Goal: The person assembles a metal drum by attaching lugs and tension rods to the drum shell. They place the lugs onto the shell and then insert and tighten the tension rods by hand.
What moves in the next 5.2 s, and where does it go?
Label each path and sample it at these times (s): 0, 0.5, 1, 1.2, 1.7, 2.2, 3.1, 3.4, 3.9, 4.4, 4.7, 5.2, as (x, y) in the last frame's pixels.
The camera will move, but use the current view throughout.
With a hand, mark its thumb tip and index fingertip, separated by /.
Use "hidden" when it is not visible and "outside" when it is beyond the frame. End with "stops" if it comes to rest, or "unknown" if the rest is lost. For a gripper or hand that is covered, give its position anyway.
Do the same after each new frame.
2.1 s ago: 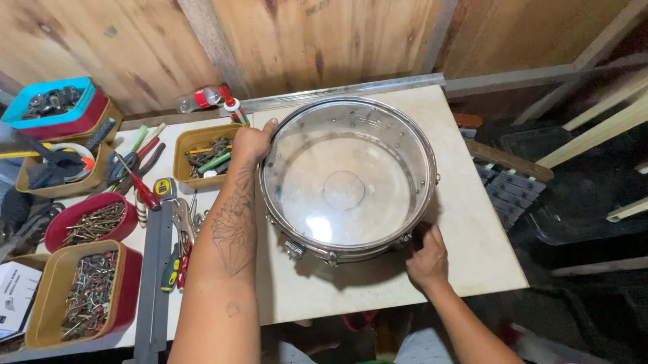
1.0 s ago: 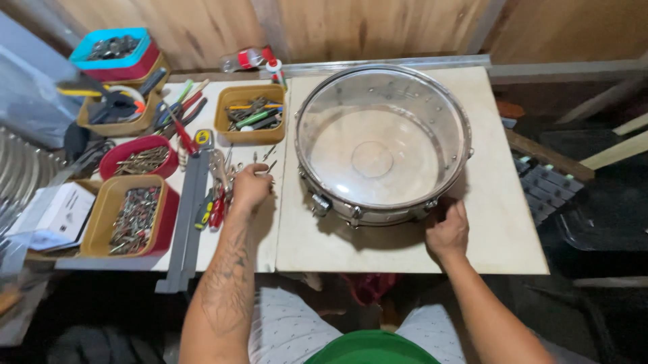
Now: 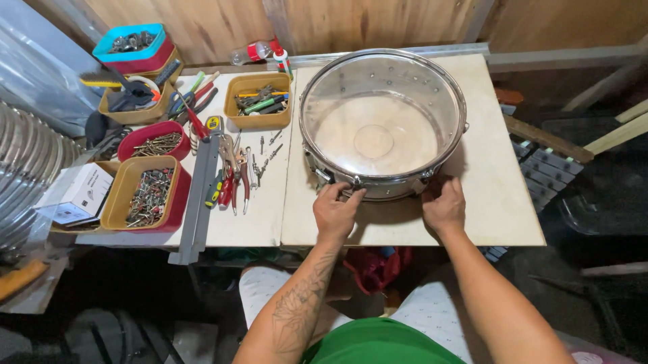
small metal hex key: (346, 193) (347, 193) (338, 185) (348, 172) (392, 162) (438, 152) (438, 152) (438, 152) (434, 162) (435, 159) (428, 158) hidden
metal tension rod: (356, 182) (356, 182) (357, 181) (357, 181) (358, 177) (432, 163) (432, 163) (432, 163) (427, 170) stops
left hand: (362, 192)/(351, 188) (358, 190)/(356, 187) (340, 192)/(345, 178) (351, 177)/(355, 162) (357, 175)/(365, 169) (298, 181)/(296, 163) (356, 213)/(347, 196) (361, 207)/(347, 210) stops
right hand: (432, 199)/(442, 197) (431, 196)/(441, 197) (429, 195)/(440, 196) (429, 196)/(440, 197) (431, 197)/(441, 194) (416, 215)/(430, 202) (461, 161)/(476, 144) (441, 163)/(431, 145) (430, 168)/(431, 158) (424, 161)/(448, 163) (425, 172)/(434, 167) (429, 154)/(431, 140)

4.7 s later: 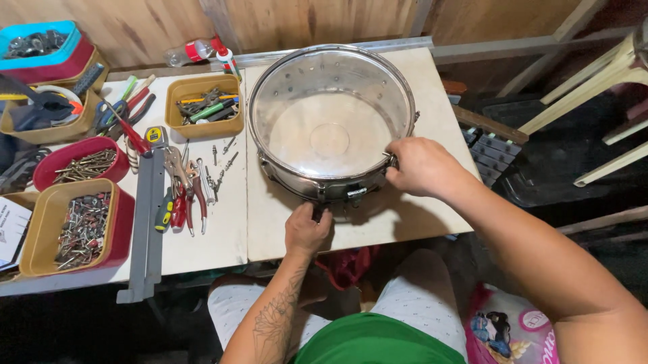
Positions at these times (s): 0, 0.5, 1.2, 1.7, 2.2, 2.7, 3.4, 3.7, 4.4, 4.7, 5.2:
small metal hex key: (389, 155) hidden hidden hidden hidden (400, 150) (407, 150) (418, 177) hidden hidden hidden
right hand: (388, 170)/(396, 164) (390, 153)/(390, 138) (395, 147)/(393, 134) (390, 153)/(391, 149) (391, 162)/(399, 163) (394, 168)/(392, 146) (420, 155)/(409, 134) (416, 165)/(414, 164) (394, 165)/(394, 159) (393, 164)/(394, 161) (400, 166)/(400, 160)

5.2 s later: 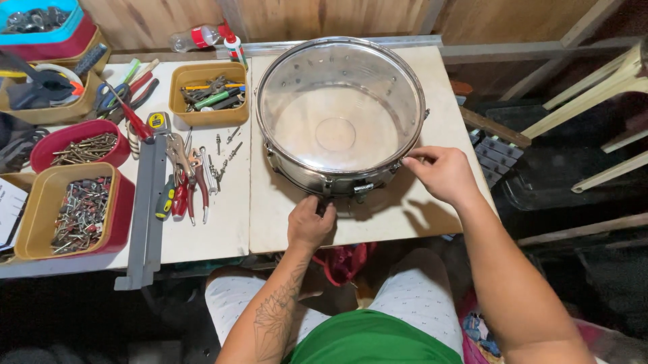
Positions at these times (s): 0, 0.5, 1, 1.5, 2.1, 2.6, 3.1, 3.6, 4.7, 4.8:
right hand: (410, 163)/(410, 158) (396, 173)/(401, 164) (395, 176)/(402, 166) (395, 174)/(401, 165) (394, 181)/(403, 167) (395, 177)/(399, 167) (396, 176)/(399, 168) (397, 174)/(399, 167) (400, 176)/(405, 164) (401, 170)/(407, 160)

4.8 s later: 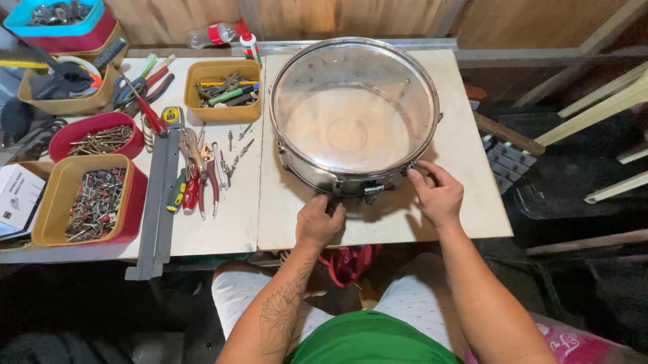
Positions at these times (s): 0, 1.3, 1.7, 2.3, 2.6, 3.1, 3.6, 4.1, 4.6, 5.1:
metal tension rod: (281, 147) (281, 147) (281, 147) (376, 186) (373, 187) stops
left hand: (341, 206)/(329, 207) (294, 182)/(277, 157) (344, 229)/(332, 202) (337, 224)/(327, 208) (338, 226)/(328, 210) (339, 227)/(329, 211) stops
right hand: (413, 173)/(419, 164) (391, 215)/(387, 213) (440, 176)/(435, 172) (380, 178)/(383, 173) (377, 184)/(379, 177) (373, 198)/(379, 189) (370, 194)/(373, 190) stops

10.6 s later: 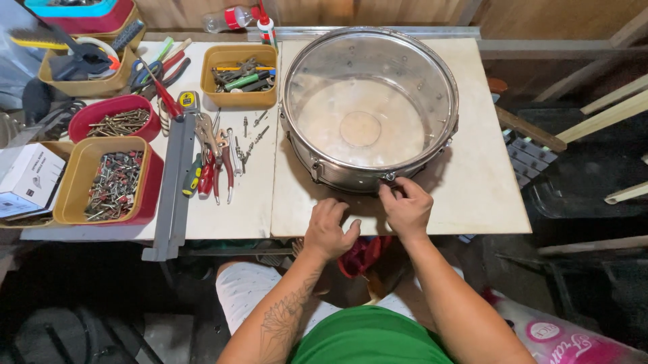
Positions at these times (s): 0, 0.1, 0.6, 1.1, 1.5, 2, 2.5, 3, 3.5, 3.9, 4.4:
metal tension rod: (390, 177) (390, 177) (390, 177) (391, 177) (390, 178) (391, 177) (391, 177) (390, 177) (390, 178) (388, 177) (359, 180)
left hand: (359, 222)/(347, 209) (359, 222)/(348, 209) (358, 222)/(347, 208) (359, 223)/(348, 210) (359, 222)/(347, 210) (360, 222)/(348, 209) (360, 222)/(349, 208) (357, 205)/(355, 196) (387, 187)/(384, 184) (388, 184)/(386, 185) (360, 189)/(359, 187)
right hand: (383, 187)/(389, 182) (382, 186)/(389, 182) (382, 185)/(389, 182) (383, 186)/(391, 181) (381, 186)/(392, 182) (383, 186)/(389, 183) (383, 188)/(389, 184) (387, 196)/(394, 187) (391, 193)/(390, 183) (391, 192)/(390, 189) (365, 208)/(378, 206)

